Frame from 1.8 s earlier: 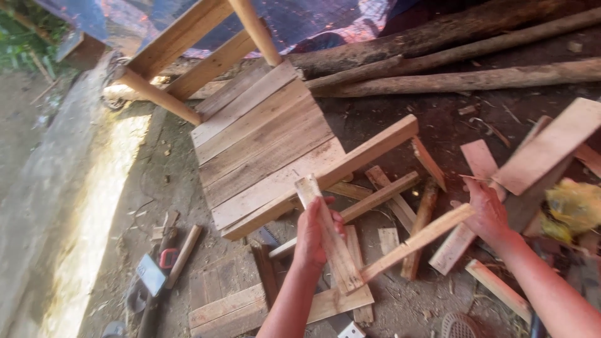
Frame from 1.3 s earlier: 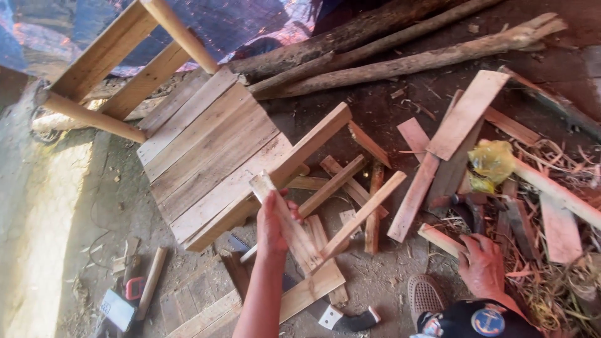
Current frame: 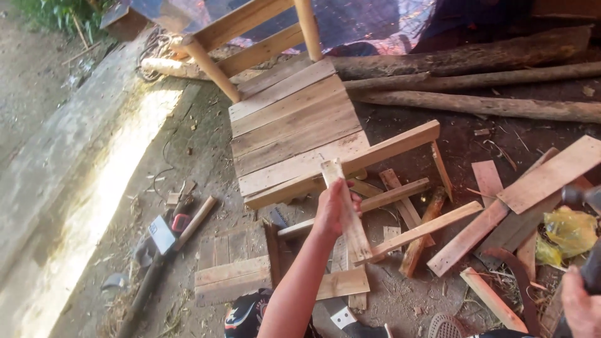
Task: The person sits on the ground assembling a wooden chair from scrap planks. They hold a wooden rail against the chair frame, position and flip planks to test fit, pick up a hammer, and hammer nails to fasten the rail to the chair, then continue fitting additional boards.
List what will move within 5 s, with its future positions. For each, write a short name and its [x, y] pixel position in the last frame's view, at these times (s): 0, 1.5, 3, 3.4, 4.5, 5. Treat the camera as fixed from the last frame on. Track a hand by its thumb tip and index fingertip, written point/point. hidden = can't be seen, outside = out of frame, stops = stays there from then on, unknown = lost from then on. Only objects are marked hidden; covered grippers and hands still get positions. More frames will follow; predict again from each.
claw hammer with black handle: [590, 258] [351, 166] [338, 165] [345, 154] [349, 160] [352, 162]
left hand: [339, 180]/[353, 184] [344, 178]/[355, 184] [341, 177]/[354, 185] [338, 178]/[349, 184] [341, 179]/[318, 189] [339, 180]/[319, 190]
right hand: [567, 284]/[565, 280] [366, 189]/[358, 161] [367, 186]/[354, 156] [373, 180]/[363, 147] [378, 185]/[366, 153] [381, 188]/[369, 155]

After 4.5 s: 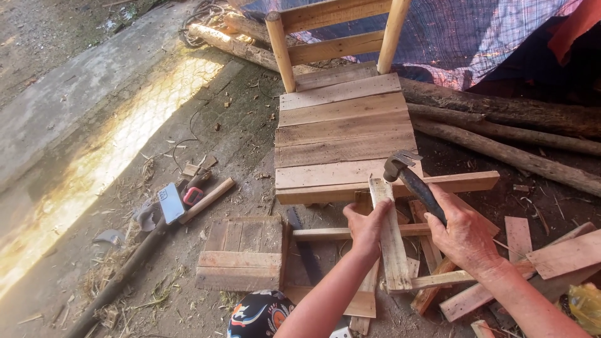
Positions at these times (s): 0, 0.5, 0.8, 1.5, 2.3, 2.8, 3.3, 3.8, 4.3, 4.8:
claw hammer with black handle: [417, 187] [417, 189] [406, 193] [410, 186] [455, 177] outside outside stops
left hand: [389, 201]/[355, 204] [389, 202]/[354, 205] [395, 203]/[362, 205] [399, 205]/[369, 205] [390, 205]/[352, 207] [385, 204]/[353, 208] [381, 207]/[364, 212] [392, 206]/[370, 209] [376, 207]/[365, 204] [380, 225]/[363, 215]
right hand: [433, 220]/[430, 184] [434, 223]/[430, 187] [422, 221]/[416, 186] [422, 216]/[420, 183] [457, 211]/[464, 173] [571, 311]/[597, 306] unknown

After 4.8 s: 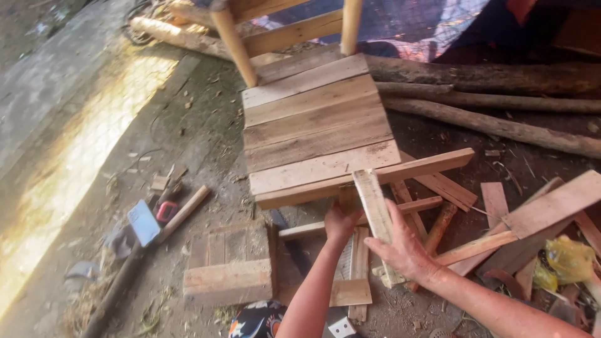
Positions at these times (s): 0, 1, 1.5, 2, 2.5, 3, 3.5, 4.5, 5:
short wooden rail with attached slat: [377, 222] [452, 280] [458, 299] outside outside outside outside outside outside
H-shaped wooden chair frame: [346, 186] [396, 209] [402, 228] [449, 268] [434, 267] [388, 260] [396, 254] [393, 253] [409, 236]
left hand: [361, 212]/[343, 203] [392, 236]/[383, 236] [411, 259]/[399, 255] [458, 302]/[448, 289] [447, 302]/[436, 292] [409, 289]/[396, 284] [411, 283]/[400, 277] [406, 280]/[395, 274] [418, 265]/[409, 255]
right hand: [368, 242]/[382, 192] [434, 311]/[462, 255] [444, 330]/[465, 267] outside/[516, 326] outside outside outside outside/[450, 337] outside/[463, 300]

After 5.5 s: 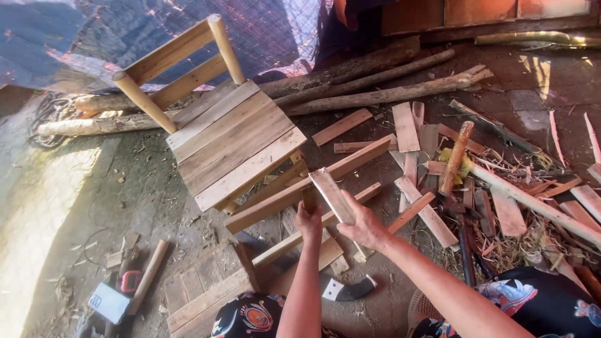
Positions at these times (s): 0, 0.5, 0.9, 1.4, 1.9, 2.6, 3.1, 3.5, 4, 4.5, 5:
short wooden rail with attached slat: [338, 207] [350, 196] [349, 199] [351, 203] [353, 208] [354, 212] [345, 210] stops
H-shaped wooden chair frame: [308, 190] [321, 183] [318, 189] stops
claw hammer with black handle: [465, 242] [465, 242] [465, 242] [465, 242] [465, 242] [465, 242] [465, 242] [465, 242] [504, 208] [384, 175] [355, 178]
left hand: [321, 208]/[313, 205] [336, 200]/[329, 196] [332, 204]/[326, 207] [346, 200]/[351, 204] [342, 191]/[359, 203] [341, 194]/[358, 199] [333, 188]/[350, 197] [334, 191]/[351, 199] [337, 193]/[353, 198] [333, 196]/[351, 202] [329, 197]/[349, 203]
right hand: [335, 230]/[336, 190] [346, 219]/[349, 182] [345, 221]/[347, 184] [346, 226]/[349, 188] [363, 236]/[360, 197] [520, 253]/[532, 240] [481, 299]/[491, 294] [458, 292]/[462, 290] [492, 256]/[493, 247] [409, 202]/[404, 189] [382, 205]/[374, 181]

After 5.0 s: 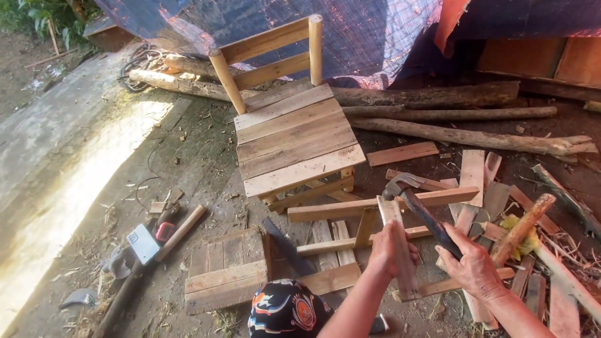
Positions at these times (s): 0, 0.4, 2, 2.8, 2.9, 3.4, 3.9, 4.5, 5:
short wooden rail with attached slat: [398, 246] [399, 247] [406, 251] [403, 250] [402, 251] [407, 253] [408, 245] [411, 246] [431, 247]
H-shaped wooden chair frame: [368, 208] [368, 208] [368, 208] [368, 208] [368, 208] [368, 208] [368, 208] [378, 211] [390, 209]
claw hammer with black handle: [423, 213] [420, 213] [425, 217] outside outside [538, 335] hidden hidden hidden
left hand: [386, 222]/[405, 236] [386, 221]/[407, 236] [394, 226]/[413, 240] [394, 224]/[413, 242] [396, 224]/[411, 241] [396, 228]/[407, 238] [401, 226]/[404, 230] [381, 225]/[380, 218] [390, 220]/[386, 220]
right hand: [443, 253]/[444, 225] [443, 249]/[443, 220] [445, 258]/[447, 227] outside outside [550, 321]/[552, 328] [401, 281]/[414, 233] [413, 286]/[421, 234] [433, 294]/[441, 234]

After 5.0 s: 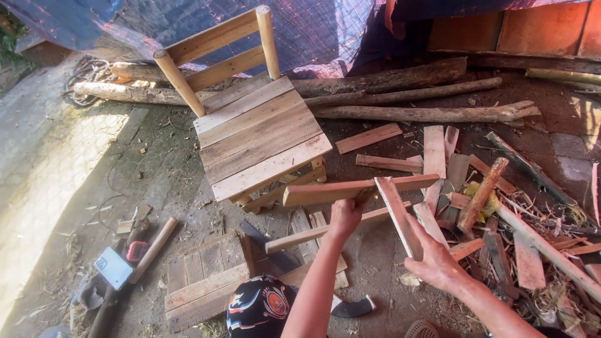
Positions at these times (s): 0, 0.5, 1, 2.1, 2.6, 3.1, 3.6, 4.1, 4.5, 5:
short wooden rail with attached slat: [400, 223] [411, 235] [414, 235] [403, 234] [395, 237] [394, 233] [395, 232] [389, 230] [383, 238] [394, 238]
H-shaped wooden chair frame: [360, 192] [350, 179] [353, 183] [363, 204] [358, 205] stops
left hand: [362, 203]/[358, 203] [355, 201]/[352, 202] [360, 201]/[357, 206] [365, 213]/[361, 213] [352, 241]/[351, 242] [384, 203]/[365, 190] [386, 198]/[362, 205] [387, 225]/[389, 232] [380, 228]/[385, 237] [391, 229]/[398, 240]
right hand: [407, 266]/[408, 208] [418, 273]/[412, 220] [421, 278]/[415, 222] [414, 279]/[411, 219] [406, 280]/[403, 221] [403, 276]/[400, 226] [399, 275]/[402, 225] [394, 274]/[400, 225] [438, 233]/[440, 230] [428, 235]/[440, 227]

